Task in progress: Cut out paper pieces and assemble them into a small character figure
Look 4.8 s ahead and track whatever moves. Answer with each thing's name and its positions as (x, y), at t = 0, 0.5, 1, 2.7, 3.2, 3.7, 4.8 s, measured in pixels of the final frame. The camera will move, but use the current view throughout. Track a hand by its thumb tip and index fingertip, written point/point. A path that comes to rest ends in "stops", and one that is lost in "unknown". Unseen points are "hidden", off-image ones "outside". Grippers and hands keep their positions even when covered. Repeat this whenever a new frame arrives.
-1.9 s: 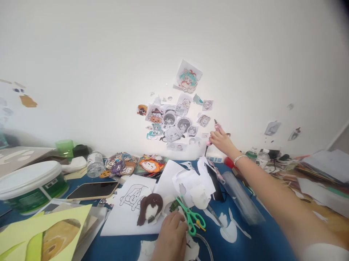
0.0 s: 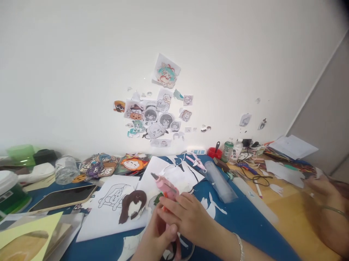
pink hot glue gun: (168, 192) (167, 196) (164, 194) (162, 194) (164, 196) (167, 198) (175, 208)
clear plastic film roll: (220, 181) (220, 181) (220, 181) (228, 185) (235, 210) (235, 205) (235, 205)
left hand: (176, 221)/(177, 202) (174, 224)/(173, 221) (171, 220)/(172, 203) (168, 217)/(167, 202) unknown
right hand: (171, 218)/(162, 215) (192, 176)/(195, 171) unknown

